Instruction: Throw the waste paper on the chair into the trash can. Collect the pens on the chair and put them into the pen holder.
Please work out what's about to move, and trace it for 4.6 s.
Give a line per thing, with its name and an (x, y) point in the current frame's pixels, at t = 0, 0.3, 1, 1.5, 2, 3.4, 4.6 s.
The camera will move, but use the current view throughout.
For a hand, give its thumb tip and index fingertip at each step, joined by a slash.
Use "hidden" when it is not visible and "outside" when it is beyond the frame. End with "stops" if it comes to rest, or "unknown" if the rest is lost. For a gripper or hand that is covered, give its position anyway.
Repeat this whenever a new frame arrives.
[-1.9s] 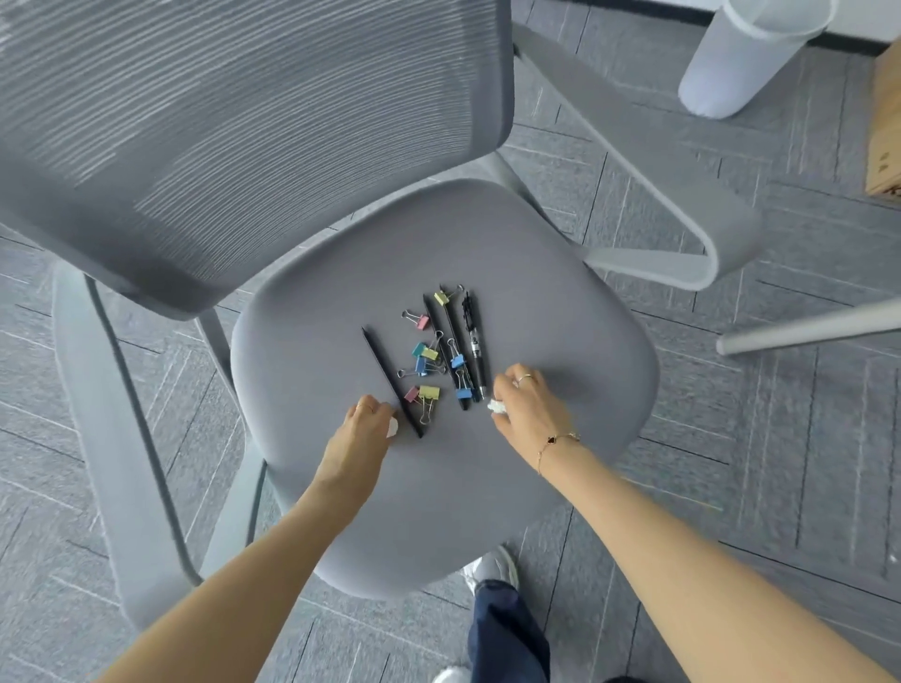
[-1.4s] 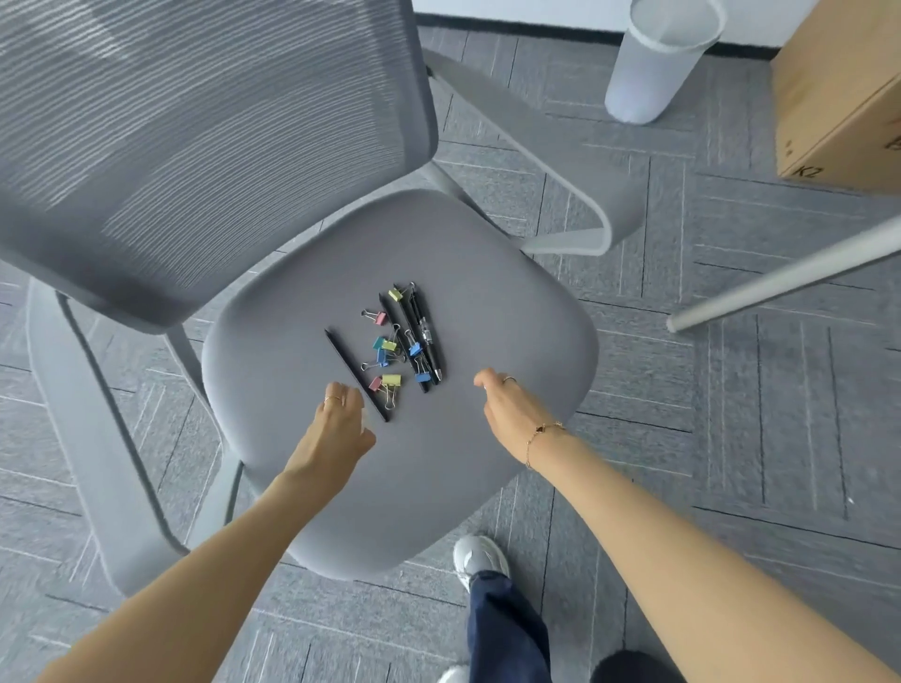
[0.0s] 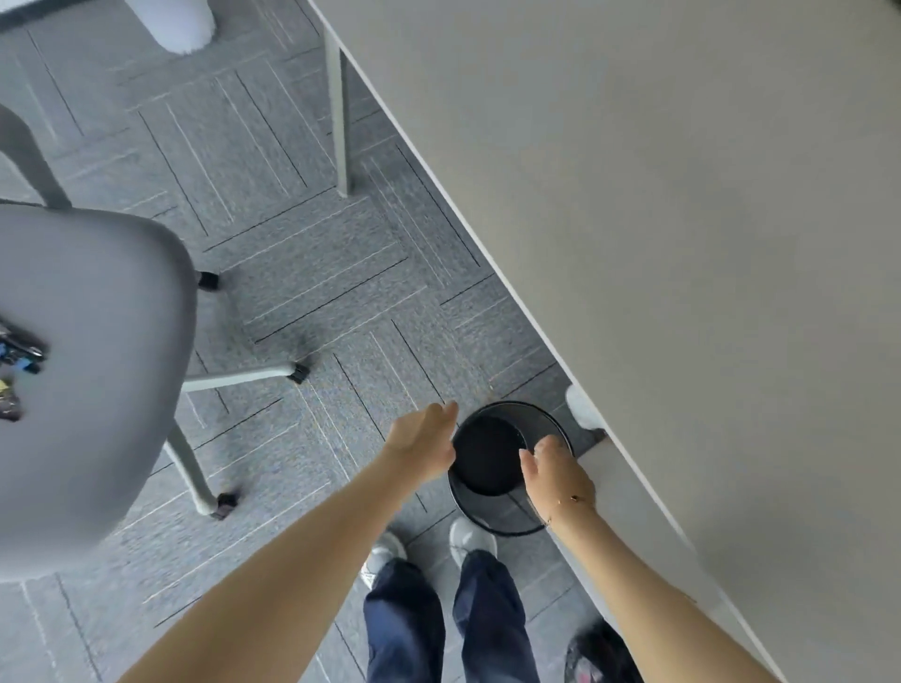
crumpled white paper ball: hidden (527, 450) (503, 453) stops
black ballpoint pens: (20, 342) (20, 342) (20, 342) (20, 342) (20, 342) (10, 340) (18, 320)
left hand: (442, 437)/(447, 419) (493, 477)/(504, 413) (401, 469)/(392, 453) (148, 466)/(141, 453) outside outside outside
right hand: (526, 445)/(539, 450) (558, 479)/(584, 468) (524, 489)/(520, 467) (354, 410)/(357, 384) (58, 346)/(73, 324) outside outside

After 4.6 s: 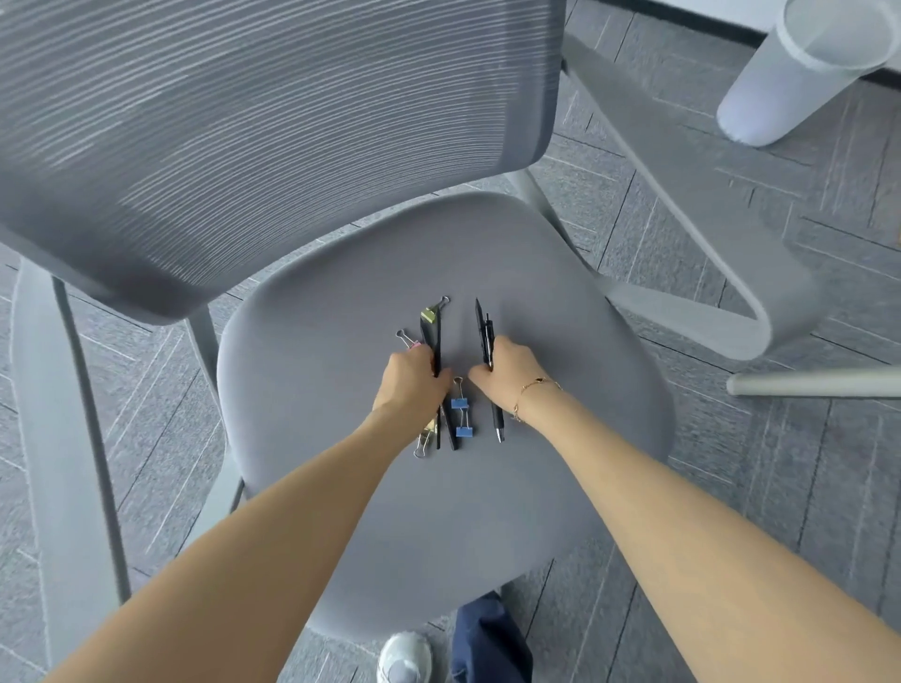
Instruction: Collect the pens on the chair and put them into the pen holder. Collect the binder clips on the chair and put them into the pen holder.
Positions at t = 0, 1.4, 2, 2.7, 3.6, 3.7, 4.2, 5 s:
black pencils: (438, 380) (478, 436) hidden hidden hidden hidden hidden hidden
black ballpoint pens: (490, 370) (596, 526) hidden hidden hidden hidden hidden hidden
left hand: (443, 372)/(432, 381) (469, 425)/(452, 454) unknown
right hand: (481, 367)/(491, 364) (569, 480)/(601, 534) unknown

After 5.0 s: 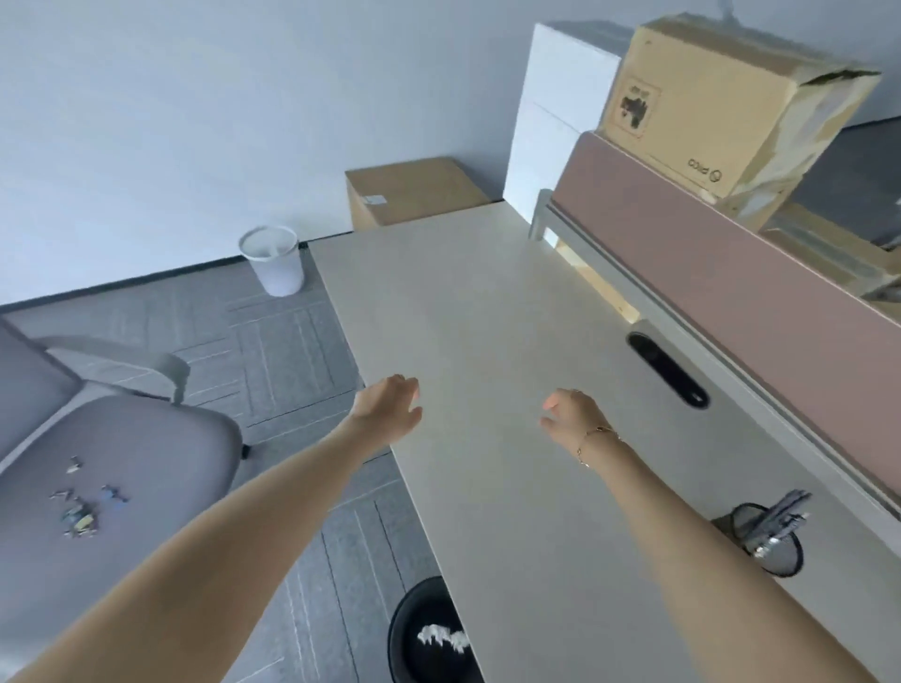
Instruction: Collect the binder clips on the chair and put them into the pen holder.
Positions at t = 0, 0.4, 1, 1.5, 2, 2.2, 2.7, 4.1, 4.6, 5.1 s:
bunch of colorful binder clips: (79, 518) (79, 518) (79, 518) (79, 518) (79, 518) (79, 518) (75, 530) (37, 547) (44, 554) (35, 547)
bunch of blue, yellow and pink binder clips: (99, 487) (99, 487) (99, 487) (99, 487) (99, 487) (99, 487) (107, 507) (69, 487) (85, 491) (73, 491)
left hand: (419, 401)/(415, 392) (150, 455)/(149, 447) outside outside (41, 532)/(22, 530) (66, 531)/(41, 521) (81, 557)/(67, 536) (25, 545)/(26, 543) (46, 550)/(36, 560) (18, 559)/(23, 552)
right hand: (546, 419)/(547, 410) (306, 421)/(322, 432) (16, 477)/(48, 475) (1, 471)/(32, 470) (86, 487)/(90, 480) (93, 495)/(90, 483) (125, 513)/(111, 503) (115, 473)/(94, 473) (119, 482)/(107, 485) (96, 471)/(103, 483)

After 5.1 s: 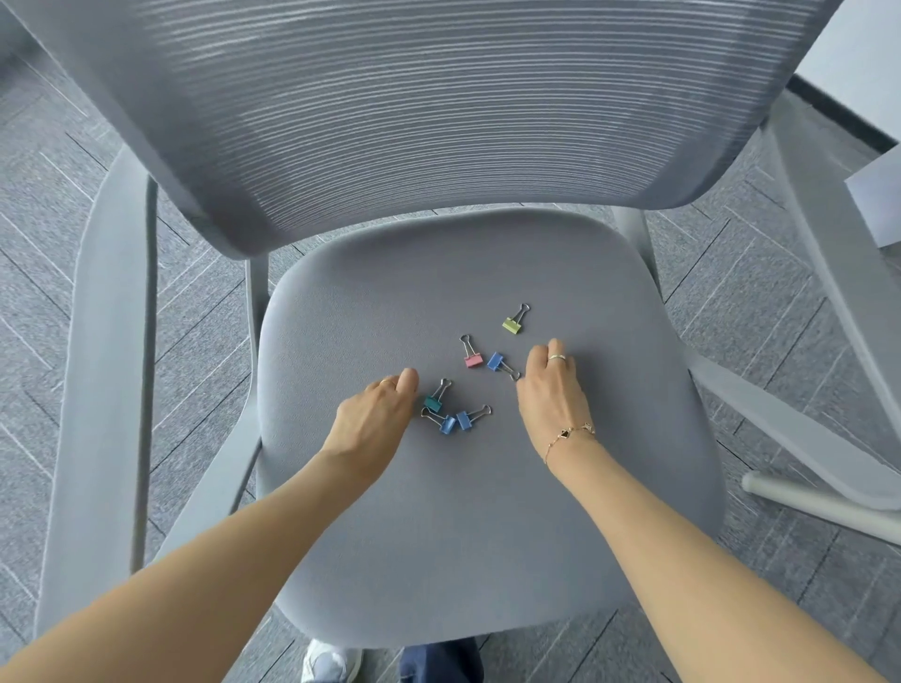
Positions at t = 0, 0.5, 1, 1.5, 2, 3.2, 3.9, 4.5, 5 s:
bunch of colorful binder clips: (411, 404) (435, 401) (437, 409) (446, 414) hidden (391, 425) (389, 450) outside hidden
bunch of blue, yellow and pink binder clips: (497, 362) (499, 362) (511, 323) (471, 357) (469, 356) (464, 419) (478, 454) outside hidden
left hand: (389, 401)/(399, 397) (451, 397)/(425, 383) (438, 378)/(428, 382) (445, 390)/(434, 388) (420, 425)/(427, 405) (384, 424)/(369, 437) (379, 449)/(360, 471) outside unknown
right hand: (545, 382)/(525, 387) (498, 402)/(509, 371) (497, 312)/(534, 313) (520, 338)/(522, 342) (479, 341)/(497, 336) (427, 440)/(479, 445) (500, 465)/(497, 467) outside unknown

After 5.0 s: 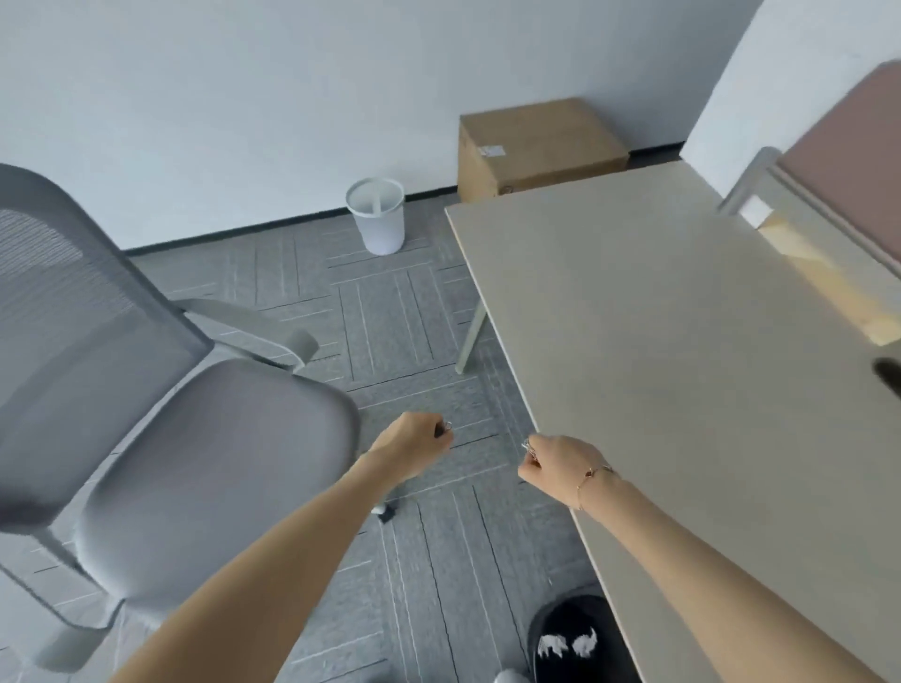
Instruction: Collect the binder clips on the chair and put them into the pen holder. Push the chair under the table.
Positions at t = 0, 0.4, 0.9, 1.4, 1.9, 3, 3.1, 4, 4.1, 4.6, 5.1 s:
bunch of colorful binder clips: (441, 428) (656, 437) (879, 521) outside outside outside outside outside outside outside hidden
bunch of blue, yellow and pink binder clips: (528, 446) (734, 479) outside outside outside outside outside outside outside outside hidden
left hand: (444, 430)/(433, 445) (663, 439)/(650, 451) (890, 528)/(861, 528) outside outside outside outside outside outside outside (893, 560)/(881, 546)
right hand: (532, 455)/(543, 465) (750, 490)/(742, 499) outside outside outside outside outside outside outside outside outside

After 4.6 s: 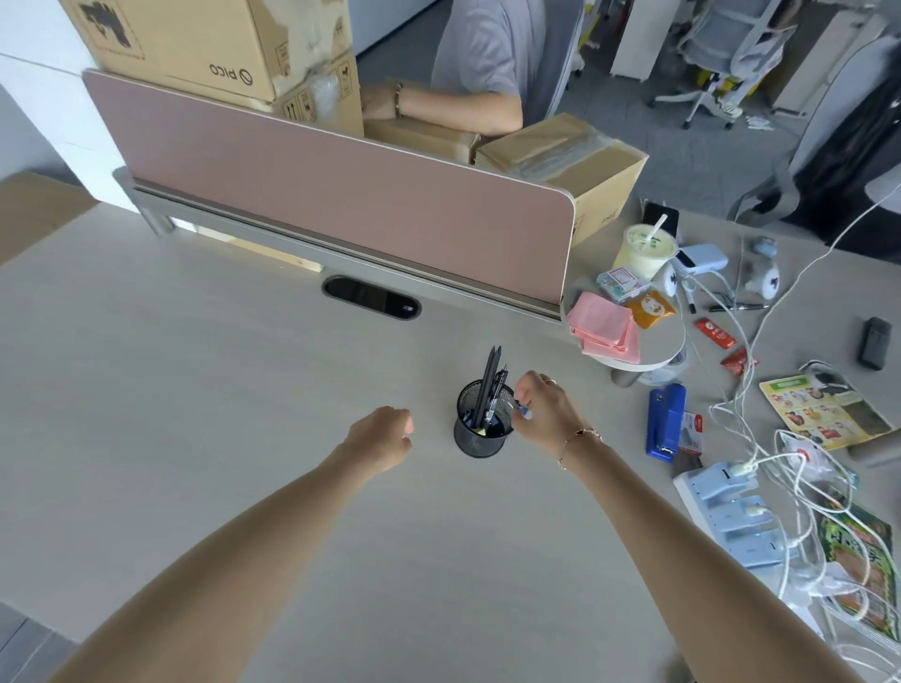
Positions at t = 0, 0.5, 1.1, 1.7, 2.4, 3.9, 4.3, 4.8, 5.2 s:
left hand: (400, 433)/(406, 424) (295, 461)/(303, 450) outside unknown
right hand: (523, 412)/(524, 400) (452, 415)/(447, 400) (134, 504)/(145, 497) outside unknown

